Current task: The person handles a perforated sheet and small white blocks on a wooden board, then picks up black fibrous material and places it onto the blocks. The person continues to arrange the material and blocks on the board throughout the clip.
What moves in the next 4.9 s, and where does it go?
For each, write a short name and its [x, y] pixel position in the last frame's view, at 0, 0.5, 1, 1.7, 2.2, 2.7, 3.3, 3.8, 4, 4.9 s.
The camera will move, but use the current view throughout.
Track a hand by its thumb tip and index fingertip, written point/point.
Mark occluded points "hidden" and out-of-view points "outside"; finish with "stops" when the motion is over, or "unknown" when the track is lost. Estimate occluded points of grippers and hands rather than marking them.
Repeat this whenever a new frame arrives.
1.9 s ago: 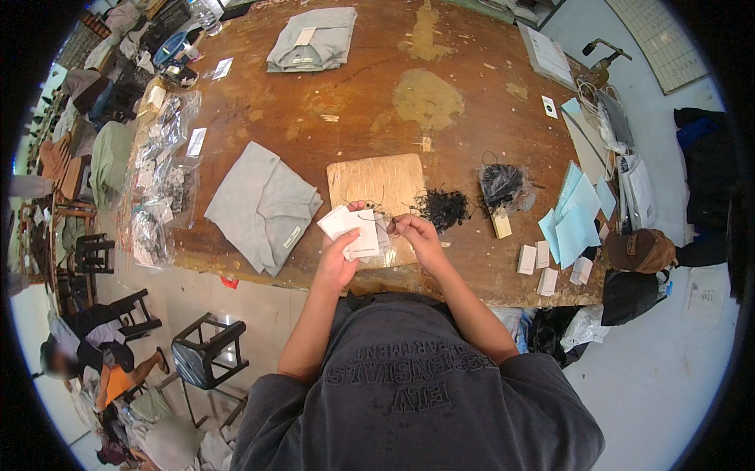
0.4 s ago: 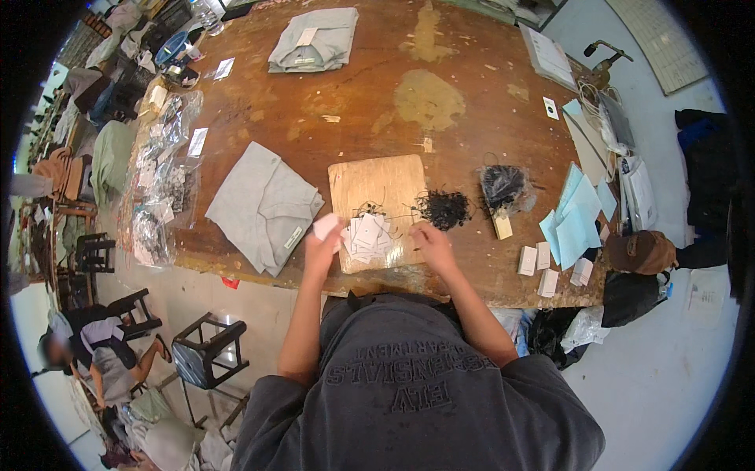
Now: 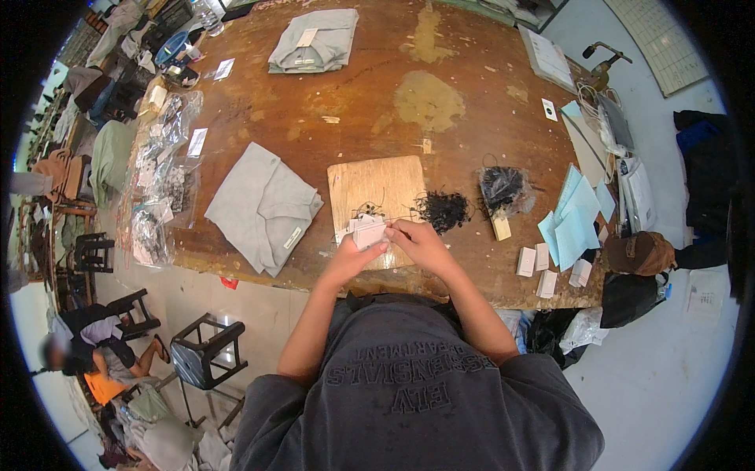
stack of white paper tags: [369, 235] [360, 236] [356, 229] [375, 253] [345, 236] [358, 238] [350, 228] [356, 232] [355, 232] [381, 257]
left hand: [382, 242]/[384, 229] [366, 227]/[373, 221] [365, 225]/[366, 218] [365, 247]/[370, 235] [356, 240]/[357, 235] [371, 244]/[373, 238] [362, 228]/[362, 220] [370, 232]/[368, 223] [371, 232]/[369, 224] [372, 253]/[379, 239]
right hand: [390, 233]/[396, 239] [435, 205]/[441, 220] [387, 218]/[387, 219] [382, 221]/[382, 228] [383, 232]/[377, 222] [382, 223]/[377, 226] [386, 223]/[386, 226] [382, 223]/[383, 222] [382, 223]/[382, 222] [387, 232]/[383, 236]

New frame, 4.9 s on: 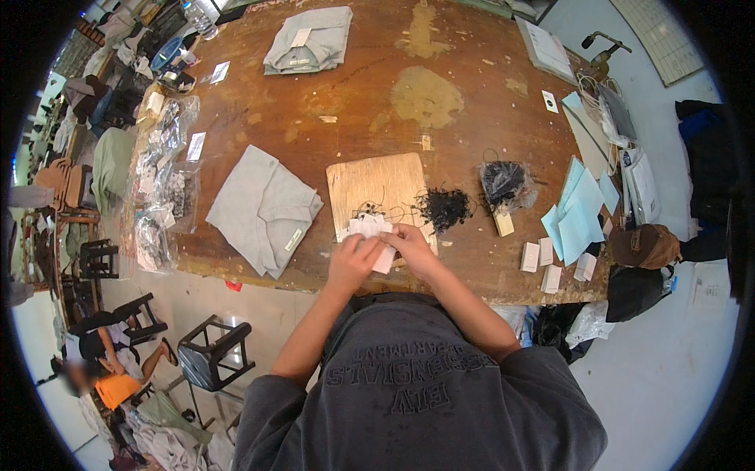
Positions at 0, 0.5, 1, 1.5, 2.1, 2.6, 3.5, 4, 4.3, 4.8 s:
stack of white paper tags: [382, 257] [327, 231] [366, 238] [354, 233] [360, 228] [355, 226] [373, 236] [353, 234] [382, 239] [389, 249]
black tag string: hidden hidden hidden hidden hidden hidden hidden hidden [483, 206] [404, 215]
left hand: [373, 252]/[379, 239] [334, 224]/[338, 222] [379, 239]/[379, 228] [360, 230]/[361, 224] [375, 232]/[374, 225] [371, 229]/[369, 221] [379, 240]/[378, 231] [360, 235]/[364, 233] [389, 241]/[391, 232] [394, 245]/[400, 239]
right hand: [388, 231]/[383, 235] [417, 234]/[417, 228] [394, 227]/[389, 219] [422, 211]/[425, 226] [388, 219]/[389, 218] [386, 224]/[389, 222] [441, 205]/[443, 202] [480, 197]/[481, 192] [493, 202]/[489, 196] [417, 213]/[410, 207]

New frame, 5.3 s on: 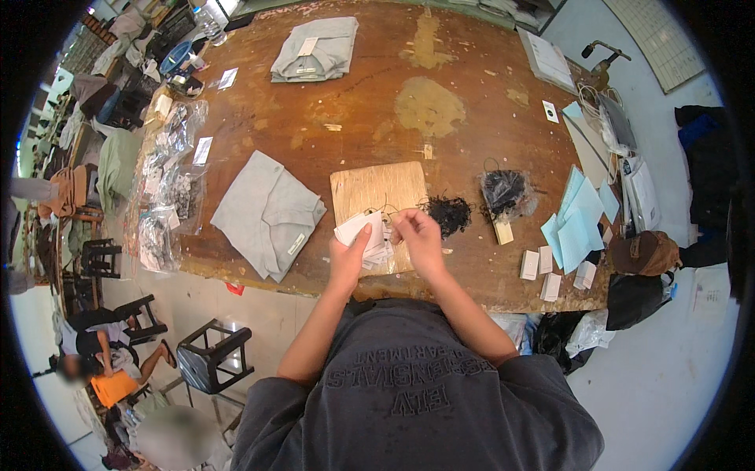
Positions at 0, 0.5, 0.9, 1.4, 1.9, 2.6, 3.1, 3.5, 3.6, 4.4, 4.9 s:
stack of white paper tags: [356, 230] [359, 235] [361, 236] [362, 241] [358, 237] [368, 243] [364, 242] [365, 242] [369, 244] [371, 246] [344, 234]
left hand: [366, 226]/[368, 220] [375, 232]/[372, 224] [376, 232]/[372, 223] [375, 235]/[371, 226] [375, 232]/[373, 225] [381, 239]/[377, 230] [378, 237]/[376, 228] [379, 239]/[375, 230] [381, 242]/[377, 232] [378, 251]/[379, 241] [357, 233]/[357, 230]
right hand: [397, 217]/[397, 217] [385, 224]/[388, 222] [390, 222]/[391, 223] [386, 225]/[386, 224] [388, 223]/[390, 224] [389, 224]/[392, 222] [387, 221]/[391, 221] [387, 223]/[391, 223] [388, 224]/[391, 224] [409, 217]/[408, 229] [427, 231]/[428, 225]

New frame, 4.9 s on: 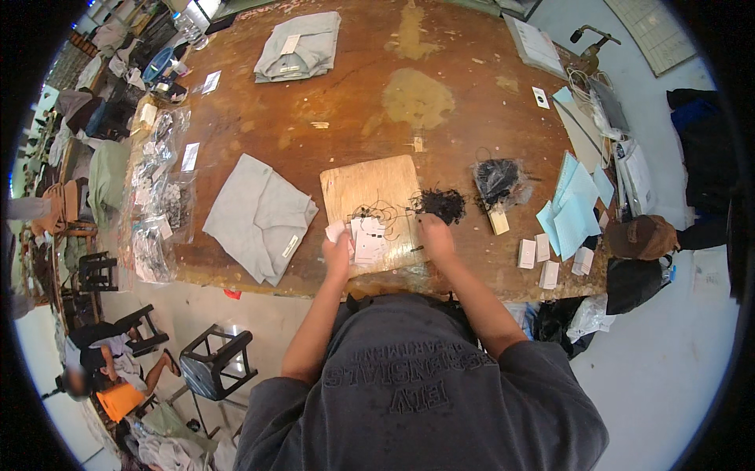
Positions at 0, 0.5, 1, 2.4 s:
stack of white paper tags: [337, 233] [344, 242] [382, 266] [362, 245]
left hand: [350, 231]/[351, 228] [355, 245]/[357, 239] [385, 258]/[391, 250] [373, 243]/[370, 234]
right hand: [421, 224]/[422, 218] [464, 204]/[465, 200] [394, 241]/[392, 234] [378, 232]/[380, 231]

